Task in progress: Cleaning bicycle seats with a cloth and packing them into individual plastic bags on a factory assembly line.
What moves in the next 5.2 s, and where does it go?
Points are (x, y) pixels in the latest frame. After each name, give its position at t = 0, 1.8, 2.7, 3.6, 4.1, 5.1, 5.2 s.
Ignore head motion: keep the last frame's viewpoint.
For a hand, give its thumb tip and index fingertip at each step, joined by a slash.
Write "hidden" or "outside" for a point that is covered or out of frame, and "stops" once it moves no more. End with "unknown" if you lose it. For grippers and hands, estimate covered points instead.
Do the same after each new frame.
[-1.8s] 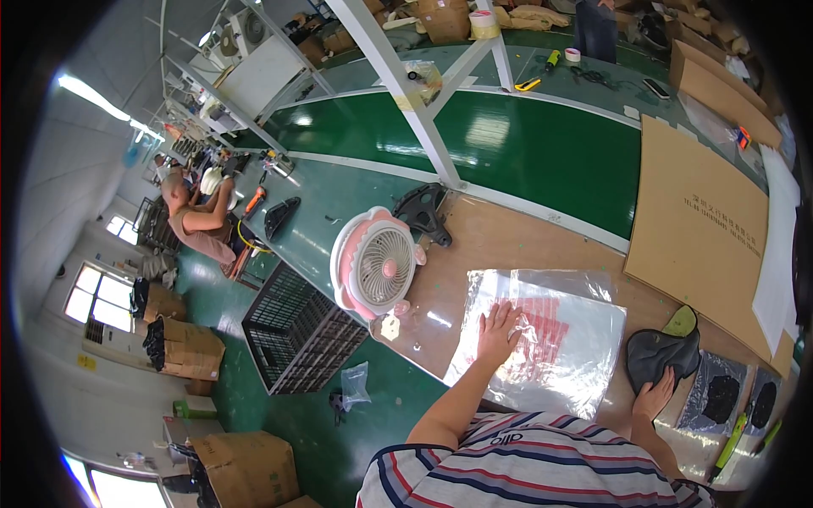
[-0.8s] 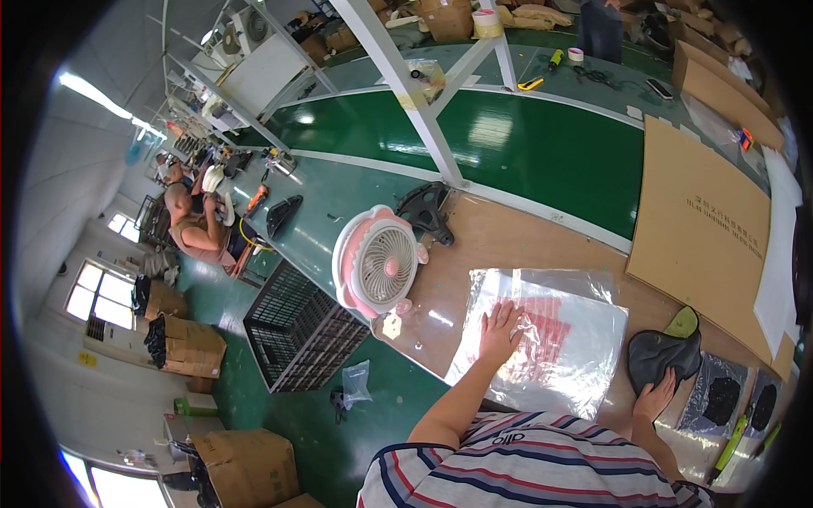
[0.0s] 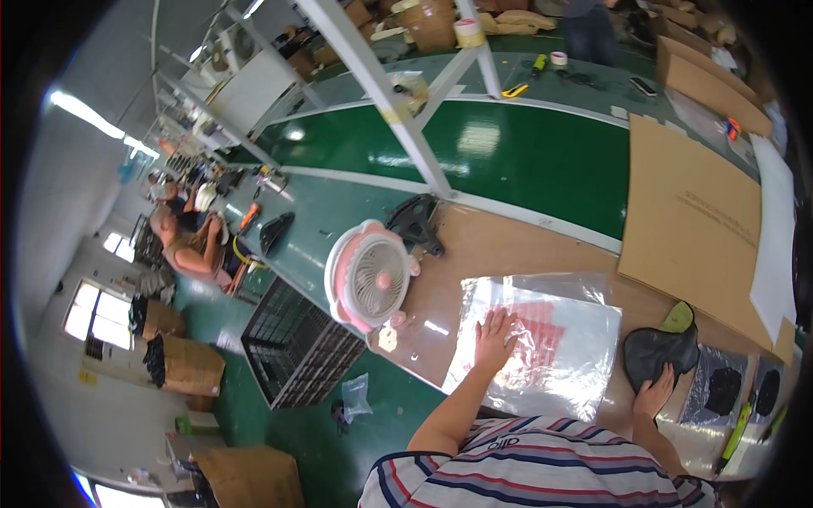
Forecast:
green and dark gray cleaning cloth: (661, 349) (661, 349) (661, 349) (651, 379) (636, 366) (660, 381) (653, 377)
left hand: (517, 339)/(515, 316) (503, 347)/(495, 319) (521, 381)/(522, 352) (641, 356)/(643, 332) (622, 333)/(613, 327) (586, 334)/(597, 333) (570, 329)/(582, 333)
right hand: (653, 382)/(669, 365) (644, 383)/(662, 367) (645, 380)/(662, 362) (657, 404)/(661, 397) (658, 379)/(657, 375) (733, 363)/(727, 369) (724, 363)/(720, 367)

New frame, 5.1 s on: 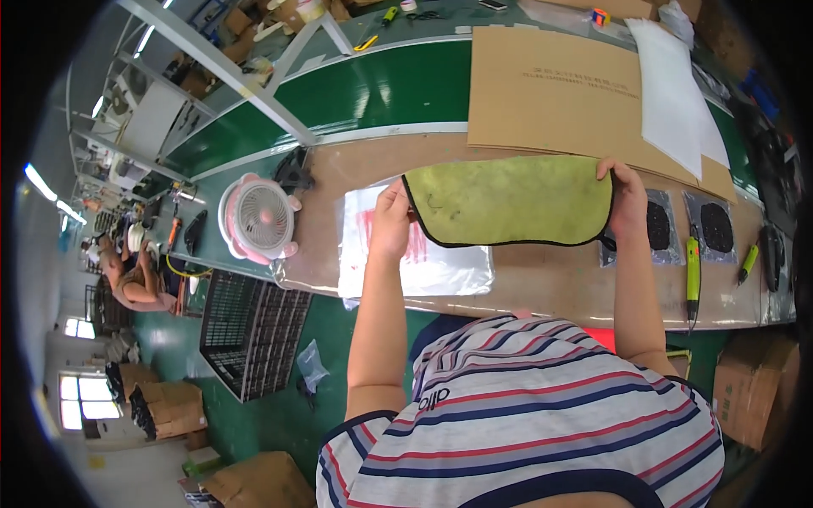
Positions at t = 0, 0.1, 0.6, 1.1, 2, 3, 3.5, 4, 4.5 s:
green and dark gray cleaning cloth: (511, 201) (505, 203) (503, 263) (318, 336) (312, 252) (396, 247) (407, 223) (411, 240) (414, 237)
left hand: (409, 181)/(424, 180) (399, 186)/(419, 189) (450, 246)/(465, 238) (307, 261)/(336, 239) (398, 193)/(419, 171) (415, 256)/(413, 238) (434, 246)/(431, 234) (441, 254)/(439, 248) (442, 264)/(436, 252)
right hand: (612, 169)/(607, 177) (599, 173)/(598, 179) (546, 246)/(538, 194) (553, 281)/(559, 307) (379, 224)/(376, 208) (474, 242)/(472, 226) (478, 237)/(477, 223) (482, 242)/(482, 232) (482, 250)/(486, 241)

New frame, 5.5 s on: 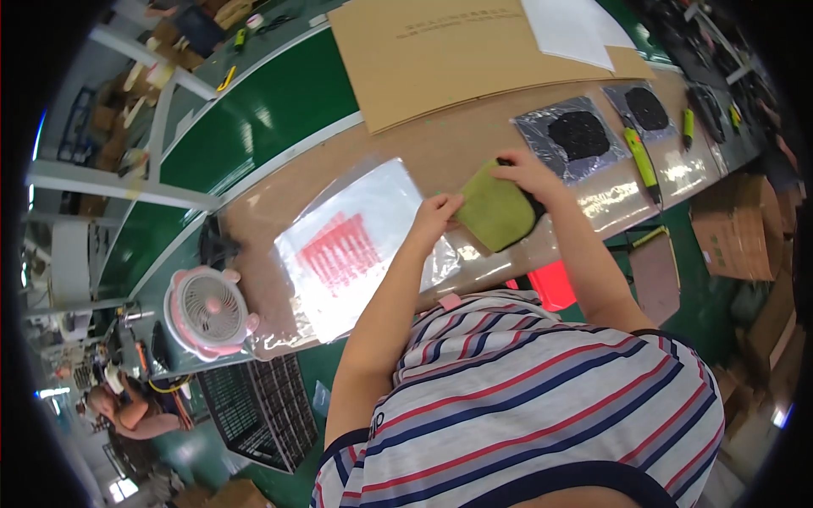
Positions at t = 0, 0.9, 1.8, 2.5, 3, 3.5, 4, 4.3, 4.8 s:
green and dark gray cleaning cloth: (497, 207) (473, 208) stops
left hand: (460, 196)/(466, 202) (459, 220)/(456, 211) (369, 287)/(344, 273) (372, 282)/(347, 270) (351, 290)/(326, 282) (352, 289)/(327, 282) unknown
right hand: (492, 174)/(489, 168) (487, 182)/(490, 169) (495, 162)/(494, 142) (468, 217)/(456, 200) (469, 216)/(458, 197) stops

